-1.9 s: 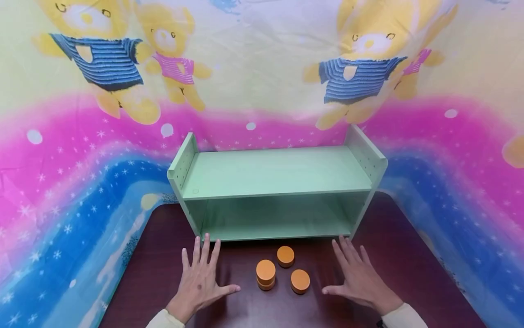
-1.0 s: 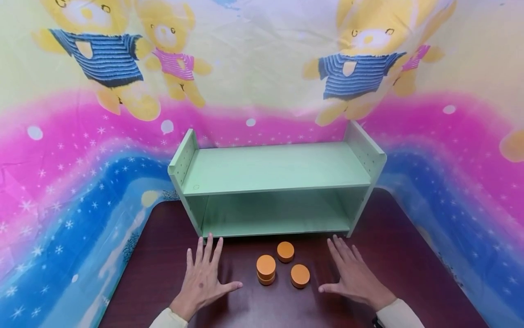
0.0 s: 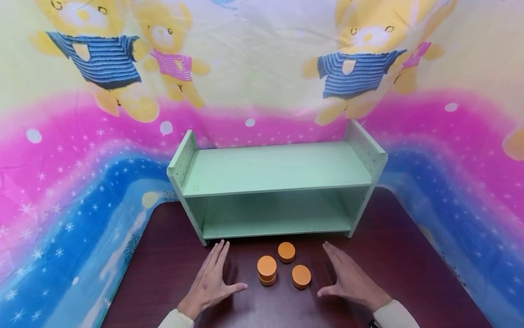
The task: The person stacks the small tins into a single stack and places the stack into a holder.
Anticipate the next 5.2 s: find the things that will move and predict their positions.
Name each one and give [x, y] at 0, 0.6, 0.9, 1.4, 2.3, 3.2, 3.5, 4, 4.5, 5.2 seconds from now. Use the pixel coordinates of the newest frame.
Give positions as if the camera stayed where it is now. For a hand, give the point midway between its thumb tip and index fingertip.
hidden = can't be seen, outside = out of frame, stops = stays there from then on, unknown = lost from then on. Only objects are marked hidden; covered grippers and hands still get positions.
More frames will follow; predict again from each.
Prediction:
left hand: [239, 263] [241, 264] [244, 266] [249, 267] [257, 270] [262, 271] [263, 271] [267, 271] stops
right hand: [324, 269] [321, 268] [319, 269] [316, 269] [309, 272] [306, 273] stops

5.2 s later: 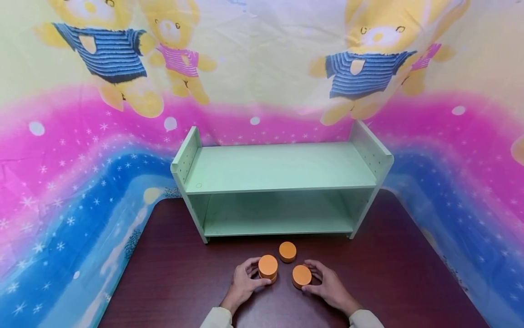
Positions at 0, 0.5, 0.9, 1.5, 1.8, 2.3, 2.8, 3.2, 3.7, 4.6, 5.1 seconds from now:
small round orange tin: [301, 277] [300, 275] [298, 273] [296, 271] [295, 270] [292, 267] [290, 265] [289, 263] [289, 262] [285, 259] [282, 259]
right hand: [305, 275] [304, 274] [303, 273] [300, 271] [299, 270] [296, 267] [294, 265] [293, 263] [291, 262] [289, 259] [286, 259]

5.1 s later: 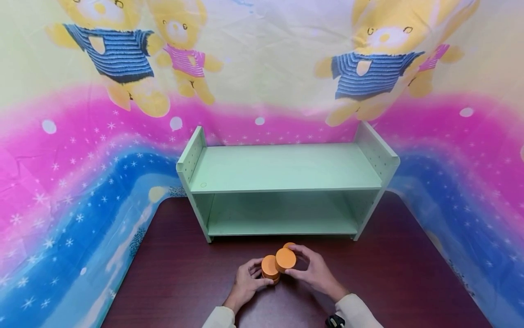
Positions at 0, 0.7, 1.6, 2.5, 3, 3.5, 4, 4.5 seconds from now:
small round orange tin: [286, 260] [283, 261] [279, 260] [275, 260] stops
right hand: [290, 260] [286, 261] [283, 261] [279, 260] stops

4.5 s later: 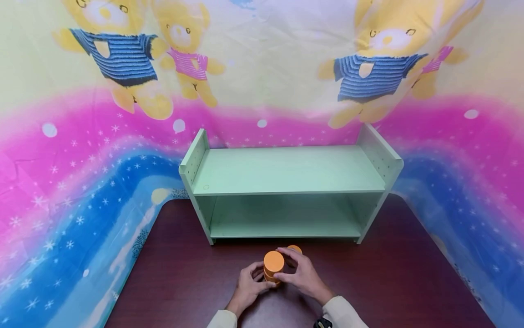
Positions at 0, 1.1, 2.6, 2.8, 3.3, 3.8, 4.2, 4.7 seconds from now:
right hand: [278, 263] [290, 261] [295, 255] stops

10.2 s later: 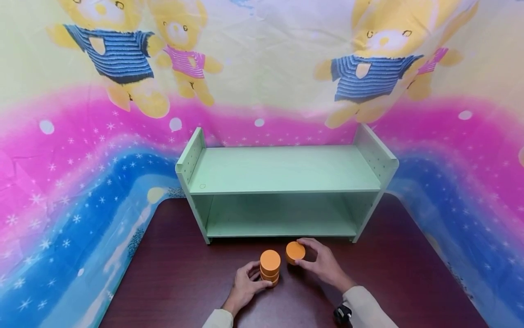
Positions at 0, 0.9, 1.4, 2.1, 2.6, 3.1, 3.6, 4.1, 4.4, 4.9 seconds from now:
small round orange tin: [296, 252] [294, 251] [295, 250] [293, 249] [291, 249] [290, 249] [287, 250] [284, 252] [280, 253] [277, 254]
right hand: [299, 252] [298, 251] [298, 250] [296, 249] [295, 249] [294, 249] [291, 250] [287, 252] [283, 253] [279, 254]

